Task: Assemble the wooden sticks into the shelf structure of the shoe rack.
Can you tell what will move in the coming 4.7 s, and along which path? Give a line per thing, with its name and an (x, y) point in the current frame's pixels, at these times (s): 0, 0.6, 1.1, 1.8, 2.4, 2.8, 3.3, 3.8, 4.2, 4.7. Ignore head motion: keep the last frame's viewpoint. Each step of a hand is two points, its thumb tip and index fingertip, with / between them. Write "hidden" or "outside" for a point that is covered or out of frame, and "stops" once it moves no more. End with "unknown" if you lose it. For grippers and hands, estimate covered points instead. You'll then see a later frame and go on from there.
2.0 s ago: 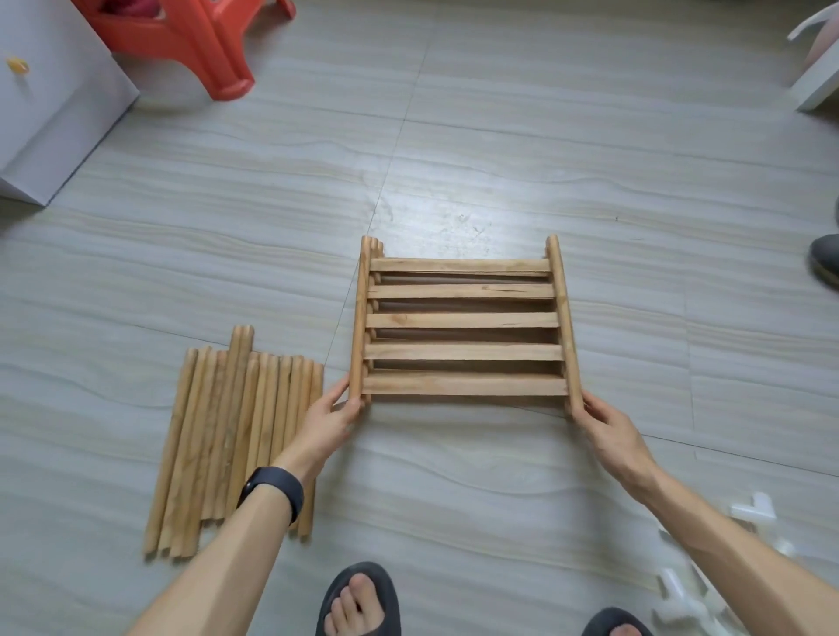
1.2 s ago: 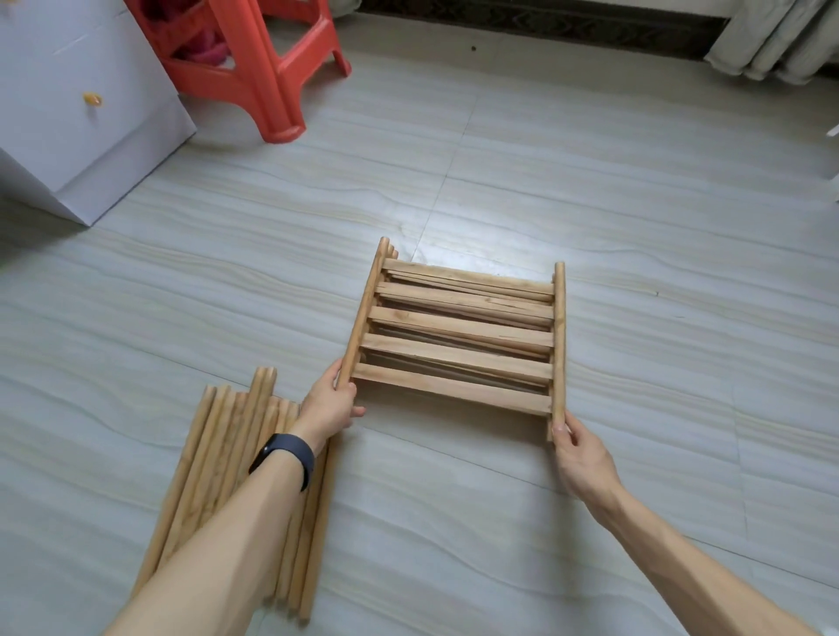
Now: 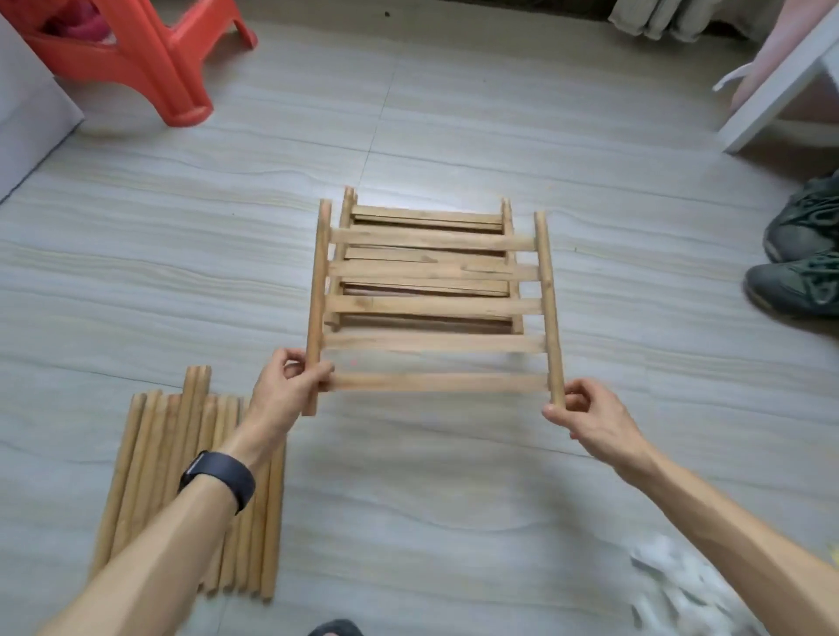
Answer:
slatted wooden shelf panel: (434, 307) (453, 452) (456, 451) (466, 452) stops
round wooden stick: (117, 488) (117, 488) (117, 488) (117, 488) (132, 487) (145, 463) (475, 556) (468, 584) (455, 576) (457, 584)
left hand: (329, 370)/(314, 363) (347, 517)/(331, 502) (389, 541)/(390, 465) (276, 531)/(259, 479) (106, 592)/(89, 582) (116, 560)/(107, 552) (383, 619)/(393, 594) (398, 617)/(418, 590) outside/(413, 614) (487, 586)/(500, 567)
right hand: (543, 410)/(555, 401) (566, 566)/(574, 551) (537, 525)/(557, 473) (501, 556)/(483, 493) (376, 558)/(370, 501) (401, 541)/(403, 507) (555, 554)/(545, 561) (578, 592)/(575, 607) outside (639, 620)/(648, 621)

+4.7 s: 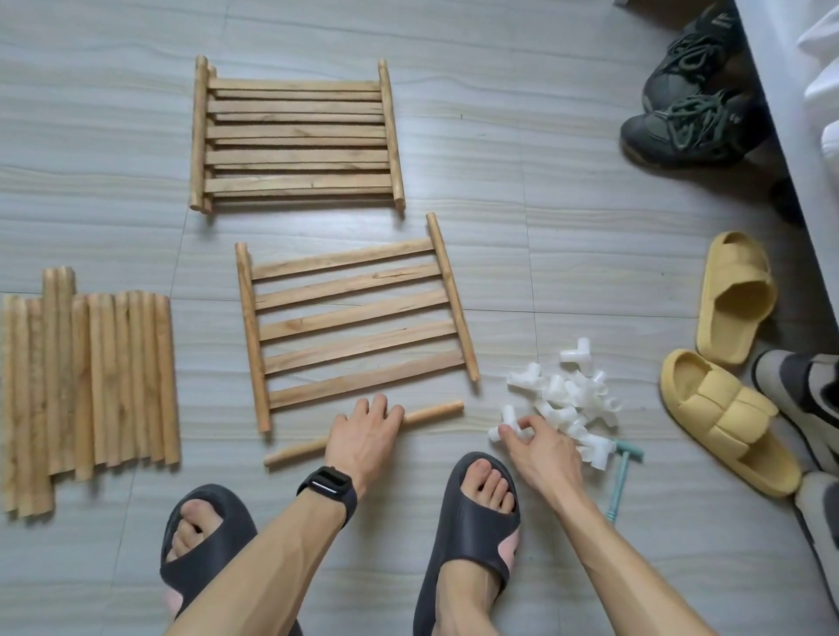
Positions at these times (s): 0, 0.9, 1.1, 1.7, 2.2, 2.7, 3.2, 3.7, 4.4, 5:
round wooden stick: (364, 434) (258, 354) (279, 360) (297, 370) (302, 384) (351, 419) (384, 421) (388, 422) (348, 440) (384, 425)
white plastic connector: (509, 428) (430, 345) (431, 355) (430, 348) (427, 355) (465, 400) (483, 394) (483, 396) (458, 409) (475, 398)
white plastic connector: (526, 379) (526, 379) (526, 379) (526, 379) (526, 379) (526, 379) (528, 379) (497, 352) (330, 417) (247, 447)
left hand: (376, 420)/(390, 406) (302, 343)/(308, 331) (314, 357)/(325, 343) (324, 366)/(337, 354) (337, 374)/(348, 366) (378, 409)/(388, 409) (381, 452)/(401, 426) (384, 407)/(395, 381) (321, 444)/(333, 390) (235, 456)/(234, 449)
right hand: (505, 424)/(516, 426) (442, 320)/(410, 339) (440, 335)/(425, 346) (446, 346)/(441, 341) (435, 367)/(433, 353) (473, 404)/(467, 417) (529, 388)/(537, 363) (511, 357)/(503, 362) (322, 385)/(332, 412) (378, 439)/(375, 420)

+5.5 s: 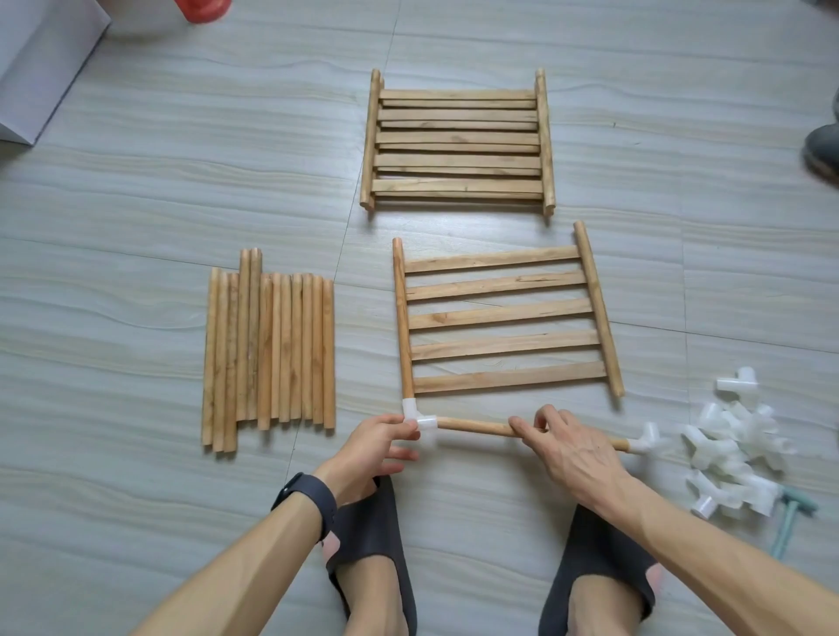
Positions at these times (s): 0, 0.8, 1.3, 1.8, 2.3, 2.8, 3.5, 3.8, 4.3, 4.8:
round wooden stick: (532, 433) (512, 452) (541, 423) (548, 423) (545, 440) (546, 430) (523, 433) (523, 434) (521, 419) (514, 428)
white plastic connector: (646, 441) (621, 439) (661, 451) (673, 446) (662, 462) (654, 427) (624, 427) (622, 429) (625, 400) (617, 417)
white plastic connector: (417, 417) (458, 432) (414, 386) (435, 389) (433, 407) (431, 425) (413, 427) (417, 426) (417, 427) (423, 428)
left hand: (415, 423)/(415, 421) (446, 423)/(456, 429) (399, 380)/(412, 389) (424, 384)/(425, 382) (423, 403)/(431, 408) (402, 397)/(396, 390) (408, 389)/(400, 387) (411, 392)/(404, 391) (407, 397)/(401, 398) (413, 409)/(399, 395)
right hand: (555, 455)/(524, 429) (509, 462)/(492, 450) (530, 432)/(521, 411) (541, 436)/(522, 405) (527, 440)/(507, 417) (512, 438)/(506, 422) (494, 436)/(487, 428) (496, 436)/(488, 426) (495, 425)/(498, 419) (495, 428)/(490, 416)

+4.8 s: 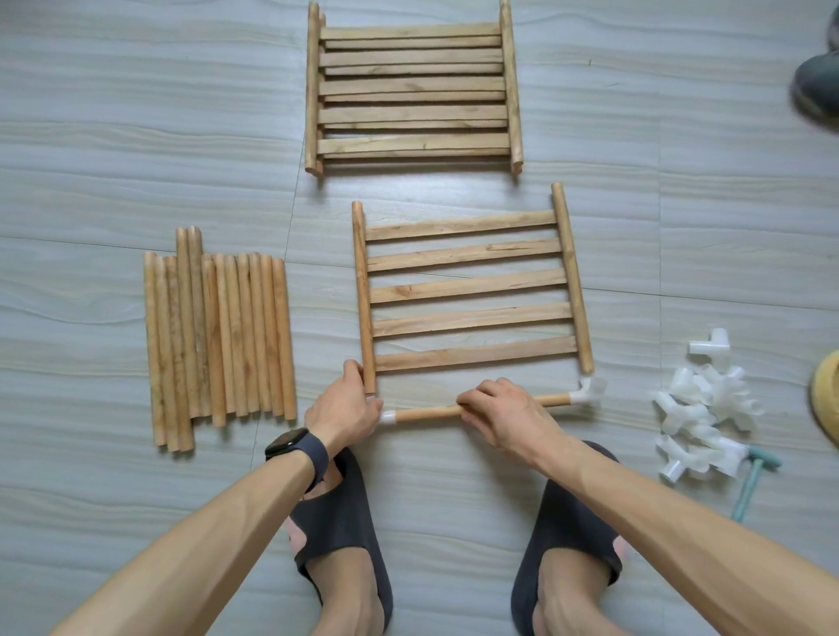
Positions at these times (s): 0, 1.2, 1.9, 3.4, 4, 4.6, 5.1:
slatted wooden shelf panel: (468, 286) (468, 286) (468, 286) (483, 262) (472, 263) (477, 295) (480, 306)
round wooden stick: (482, 408) (489, 416) (485, 406) (486, 377) (491, 377) (497, 409) (472, 420)
white plastic connector: (587, 392) (595, 394) (591, 392) hidden (594, 356) (603, 393) hidden
white plastic connector: (385, 417) (386, 435) (379, 417) (395, 382) (398, 390) hidden hidden
left hand: (377, 395)/(362, 381) (388, 414)/(378, 414) (379, 392)/(367, 389) (383, 348)/(377, 367) (376, 356)/(373, 368) (428, 429)/(409, 367) (361, 396)/(392, 348)
right hand: (463, 410)/(459, 396) (605, 376)/(597, 399) (604, 393)/(594, 389) (523, 390)/(548, 331) (466, 392)/(456, 322) (471, 422)/(463, 355) (553, 430)/(555, 347)

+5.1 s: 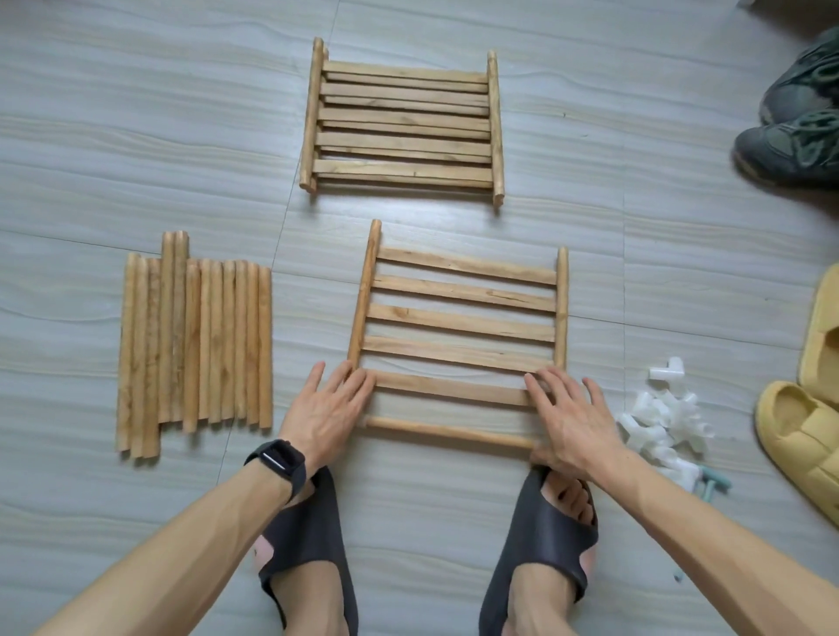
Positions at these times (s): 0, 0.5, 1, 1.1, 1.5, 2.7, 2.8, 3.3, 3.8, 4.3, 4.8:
slatted wooden shelf panel: (460, 324) (462, 321) (456, 314) (452, 316) (451, 315) (448, 318) (448, 317) (449, 313) (430, 355) (424, 340) (442, 355)
round wooden stick: (448, 433) (451, 431) (453, 419) (448, 420) (441, 418) (443, 420) (444, 419) (445, 416) (508, 423) (527, 340) (491, 267)
white plastic connector: hidden hidden hidden hidden hidden hidden hidden hidden (565, 341) (526, 244) (583, 323)
white plastic connector: hidden hidden hidden hidden hidden hidden hidden hidden (442, 500) (525, 445) (405, 219)
left hand: (341, 406)/(374, 359) (357, 389)/(376, 348) (348, 404)/(363, 365) (344, 404)/(360, 368) (341, 396)/(362, 348) (318, 429)/(352, 385) (324, 424)/(353, 381) (323, 417)/(350, 375) (377, 369)/(373, 340) (344, 391)/(355, 357) (331, 354)/(340, 310)
right hand: (526, 446)/(529, 365) (539, 466)/(538, 397) (553, 435)/(545, 395) (554, 433)/(539, 388) (554, 434)/(536, 387) (564, 451)/(535, 387) (572, 454)/(537, 394) (545, 444)/(533, 396) (551, 402)/(567, 372) (528, 354)/(535, 356) (527, 283)/(511, 266)

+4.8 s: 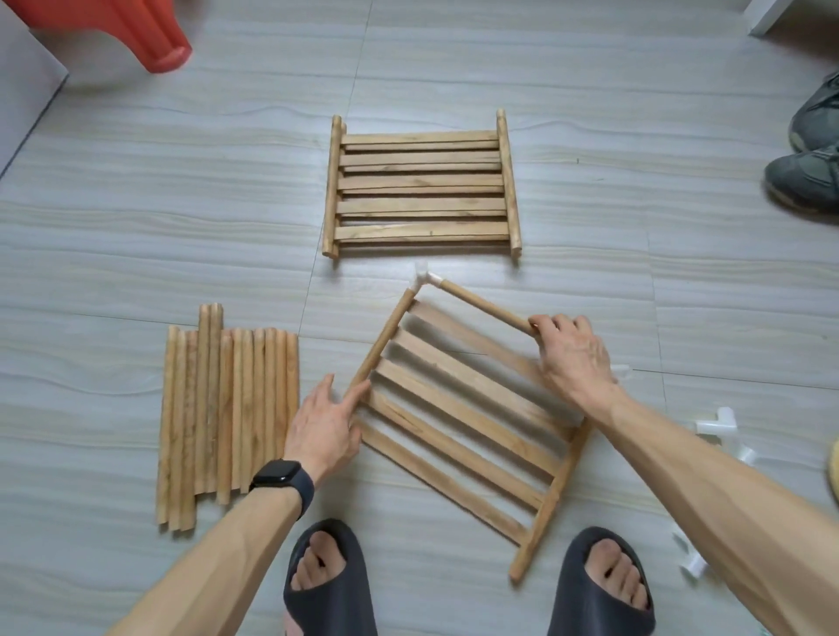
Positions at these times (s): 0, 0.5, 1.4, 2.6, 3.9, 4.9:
slatted wooden shelf panel: (468, 417) (454, 410) (473, 390) stops
round wooden stick: (514, 320) (471, 312) (469, 291) stops
round wooden stick: (166, 425) (166, 425) (166, 425) (181, 375) (493, 428) (465, 462)
white plastic connector: (616, 375) (564, 332) (562, 293) stops
white plastic connector: (425, 277) (380, 296) stops
white plastic connector: (718, 424) (718, 424) (718, 424) hidden (710, 407) (590, 434)
left hand: (356, 420)/(364, 374) (345, 445)/(353, 401) (365, 452)/(363, 394) (167, 434)/(167, 428) (430, 462)/(438, 449) (389, 475)/(391, 459)
right hand: (551, 338)/(534, 321) (545, 438)/(570, 421) (580, 453)/(587, 405) (396, 442)/(388, 395) (705, 409)/(702, 396) (587, 448)/(587, 428)

